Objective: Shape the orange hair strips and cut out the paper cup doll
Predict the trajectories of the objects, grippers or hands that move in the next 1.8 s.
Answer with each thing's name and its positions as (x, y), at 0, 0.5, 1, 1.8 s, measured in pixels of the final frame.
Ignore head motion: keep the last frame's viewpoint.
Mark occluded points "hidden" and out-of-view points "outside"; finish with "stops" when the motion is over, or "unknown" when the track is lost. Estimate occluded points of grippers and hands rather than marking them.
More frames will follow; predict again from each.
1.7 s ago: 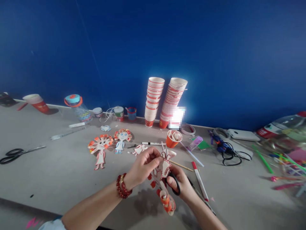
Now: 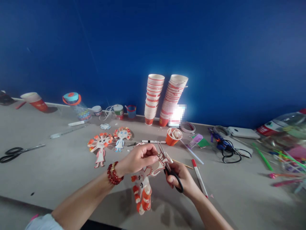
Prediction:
paper cup doll with orange hair strips: (144, 181) (140, 177) (135, 172) (131, 168)

